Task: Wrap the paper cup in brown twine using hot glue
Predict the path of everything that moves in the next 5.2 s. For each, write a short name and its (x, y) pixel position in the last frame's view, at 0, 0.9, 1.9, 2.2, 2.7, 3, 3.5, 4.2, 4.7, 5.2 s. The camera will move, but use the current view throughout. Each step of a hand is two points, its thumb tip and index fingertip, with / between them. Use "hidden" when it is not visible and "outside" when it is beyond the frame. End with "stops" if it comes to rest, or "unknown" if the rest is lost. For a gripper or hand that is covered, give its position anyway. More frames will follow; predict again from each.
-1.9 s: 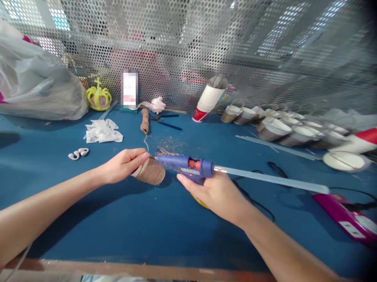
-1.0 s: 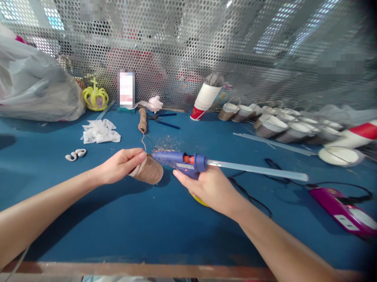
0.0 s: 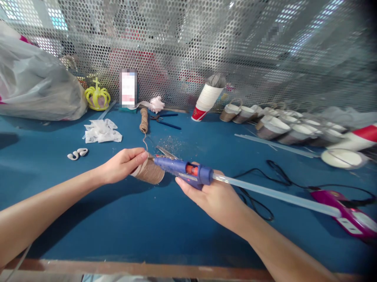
blue hot glue gun: (187, 171) (178, 189) (180, 184) (179, 185) (182, 184) (201, 163) (201, 139) (199, 141) stops
left hand: (149, 154)/(144, 166) (148, 150)/(139, 161) (149, 150)/(138, 161) (148, 149)/(139, 160) (148, 149)/(139, 161) (148, 149)/(140, 161) (157, 179)/(148, 166) (154, 182)/(150, 168) (150, 179)/(151, 165) (150, 179)/(149, 165)
right hand: (178, 177)/(177, 178) (177, 191)/(178, 193) (177, 189)/(179, 191) (177, 189)/(179, 191) (175, 188)/(180, 192) (185, 174)/(193, 189) (194, 141)/(199, 146) (157, 135)/(155, 148) (159, 138)/(161, 144) (161, 137)/(164, 143)

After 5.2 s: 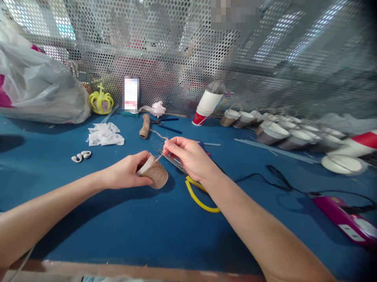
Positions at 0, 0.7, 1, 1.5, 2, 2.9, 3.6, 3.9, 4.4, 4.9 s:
twine-wrapped paper cup: (154, 172) (157, 179) (159, 180) (160, 179) (160, 167) (154, 170) (153, 166) stops
blue hot glue gun: (201, 146) (201, 146) (201, 146) (201, 146) (201, 146) (201, 146) (198, 137) (211, 148) (193, 172) (189, 178)
left hand: (152, 182)/(151, 168) (156, 190)/(156, 174) (156, 192)/(155, 177) (156, 194)/(159, 175) (158, 187)/(158, 168) (152, 156)/(143, 167) (150, 161)/(142, 169) (148, 164)/(142, 172) (151, 158)/(145, 168) (153, 158)/(146, 168)
right hand: (163, 141)/(166, 147) (158, 145)/(160, 152) (156, 148)/(158, 156) (153, 150)/(158, 157) (161, 174)/(157, 157) (152, 189)/(156, 161) (200, 148)/(200, 142) (197, 158)/(195, 163) (182, 181)/(181, 180) (181, 183)/(185, 187)

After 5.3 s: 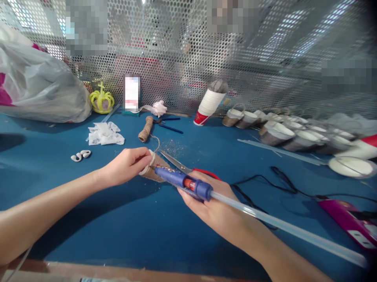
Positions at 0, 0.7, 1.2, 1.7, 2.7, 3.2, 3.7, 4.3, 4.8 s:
blue hot glue gun: (186, 183) (184, 187) (183, 188) (181, 190) (190, 166) (192, 164) (193, 171) (191, 176) (186, 183)
right hand: (183, 186)/(187, 192) (184, 191)/(182, 192) (184, 192)/(182, 192) (182, 192)/(180, 194) (184, 173)/(185, 178) (183, 173)/(190, 184) (185, 176)/(184, 181) (185, 180)/(181, 181) (181, 187)/(188, 195)

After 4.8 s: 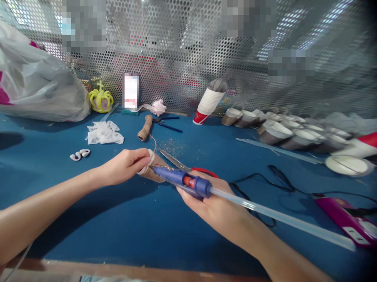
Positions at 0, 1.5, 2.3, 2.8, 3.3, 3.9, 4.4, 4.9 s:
twine-wrapped paper cup: (153, 167) (154, 168) (155, 168) (156, 168) (155, 167) (154, 167) (154, 176) (159, 175)
blue hot glue gun: (185, 181) (190, 166) (204, 139) (205, 145) stops
spool of brown twine: (145, 128) (145, 128) (145, 128) (145, 128) (145, 132) (148, 134) (148, 138) (152, 138)
right hand: (180, 185)/(187, 193) (183, 171)/(182, 174) (198, 140)/(203, 150) (169, 138)/(172, 149) (158, 138)/(162, 143) (164, 136)/(166, 141) (163, 138)/(166, 143) (161, 140)/(165, 146)

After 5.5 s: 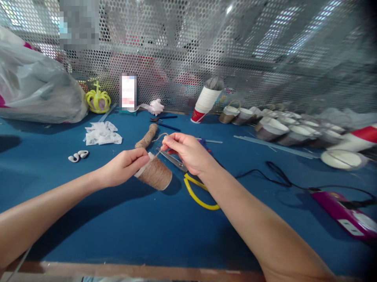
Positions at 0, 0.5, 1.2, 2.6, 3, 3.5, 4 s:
twine-wrapped paper cup: (154, 172) (159, 175) (160, 178) (157, 170) stops
blue hot glue gun: (203, 144) (203, 144) (203, 144) (203, 144) (198, 142) (199, 138) (205, 154)
left hand: (150, 157)/(141, 168) (150, 161)/(145, 171) (150, 166)/(144, 176) (153, 160)/(145, 170) (149, 160)/(141, 171) (149, 161)/(146, 168) (151, 162)/(152, 158)
right hand: (162, 137)/(165, 143) (159, 141)/(162, 148) (154, 148)/(156, 153) (152, 186)/(153, 158) (197, 143)/(199, 141) (203, 147)/(199, 145) (194, 169)/(191, 171)

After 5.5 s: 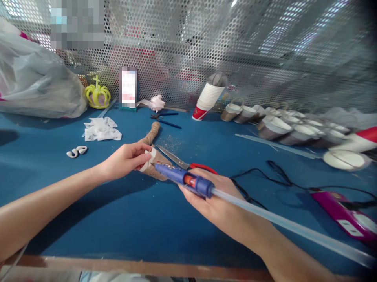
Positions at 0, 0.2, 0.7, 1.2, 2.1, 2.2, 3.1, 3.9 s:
blue hot glue gun: (187, 179) (186, 179) (194, 173) (191, 177) (196, 169) (196, 166) (196, 167) (190, 178)
right hand: (183, 185)/(184, 187) (184, 186)/(185, 190) (187, 177)/(189, 182) (186, 181)/(185, 184) (189, 174)/(184, 180) (189, 174)/(186, 179) (188, 174)/(188, 182) (184, 182)/(188, 188)

